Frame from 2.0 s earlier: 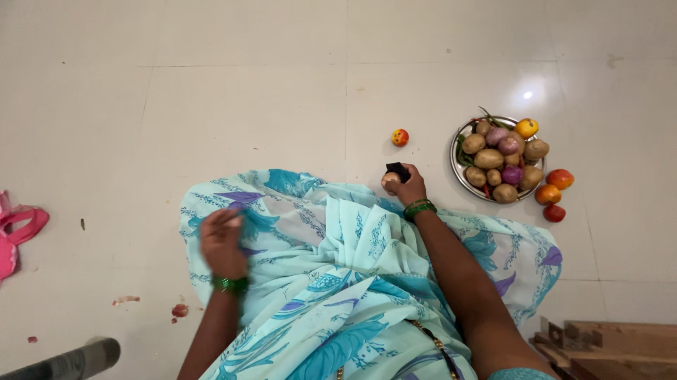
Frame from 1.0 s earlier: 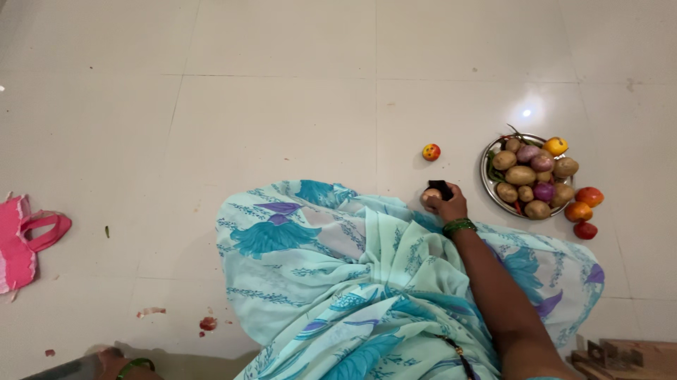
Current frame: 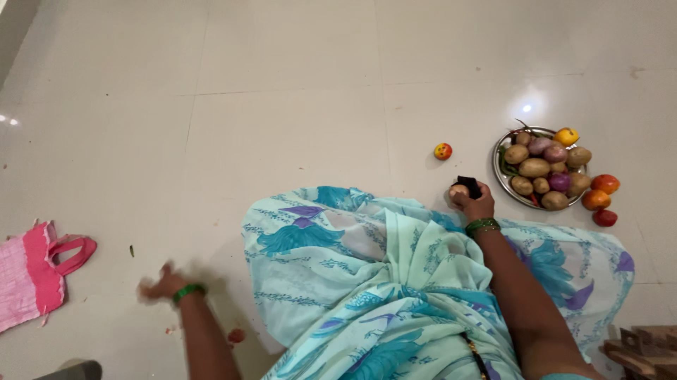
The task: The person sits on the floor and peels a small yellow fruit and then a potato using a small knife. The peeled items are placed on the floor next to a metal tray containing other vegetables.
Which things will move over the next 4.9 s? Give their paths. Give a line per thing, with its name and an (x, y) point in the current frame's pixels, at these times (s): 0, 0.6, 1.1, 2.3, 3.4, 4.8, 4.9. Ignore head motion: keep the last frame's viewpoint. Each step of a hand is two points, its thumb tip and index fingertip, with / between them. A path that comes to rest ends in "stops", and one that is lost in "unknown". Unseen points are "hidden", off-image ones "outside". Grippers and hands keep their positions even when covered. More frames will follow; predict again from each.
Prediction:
small black knife: (469, 186) (449, 173) (438, 178) (433, 178) (437, 175) stops
small round tan potato: (458, 192) (439, 179) (425, 187) stops
left hand: (144, 286)/(141, 282) (434, 178)/(431, 173) (428, 183)/(423, 178) (428, 190)/(425, 179) stops
right hand: (452, 192)/(468, 181) (439, 182)/(451, 165) (435, 187)/(436, 170) (437, 180)/(431, 171) stops

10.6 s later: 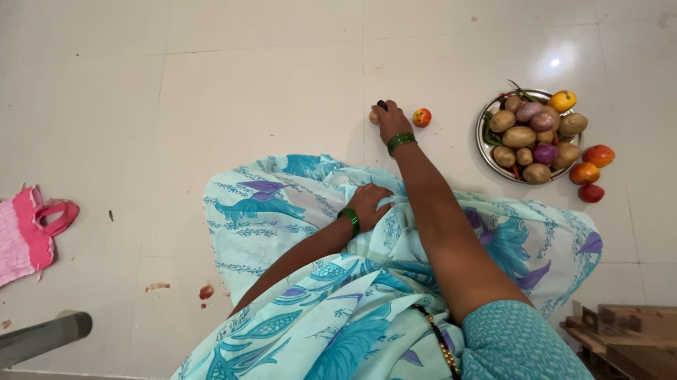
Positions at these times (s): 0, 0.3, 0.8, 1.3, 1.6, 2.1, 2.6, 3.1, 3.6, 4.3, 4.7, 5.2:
small black knife: (382, 106) (394, 100) (551, 140) (599, 124) (573, 109) (557, 112) (469, 143) (406, 169) (402, 170) (402, 165) (414, 162) (421, 173)
small round tan potato: (376, 116) (390, 123) stops
pale purple onion: (542, 121) (542, 121) (542, 121) (542, 121) (542, 121) (500, 138) (458, 155) (408, 184) (406, 183) (404, 181) (403, 170) (408, 166)
left hand: (391, 205)/(391, 195) (390, 205)/(389, 196) (397, 196)/(382, 191) (395, 197)/(378, 197) (396, 198)/(375, 196) (384, 185)/(373, 177) (413, 176)/(410, 161) (410, 175)/(413, 174) (411, 185)/(408, 168) (409, 176)/(407, 164) (404, 169)/(405, 163) (408, 171)/(410, 155)
right hand: (384, 121)/(373, 108) (398, 118)/(387, 105) (542, 140)/(544, 123) (592, 129)/(610, 111) (571, 123)/(581, 102) (546, 128)/(563, 105) (465, 147)/(477, 135) (414, 180)/(410, 167) (414, 181)/(405, 170) (415, 178)/(405, 162) (417, 175)/(417, 157) (421, 181)/(423, 168)

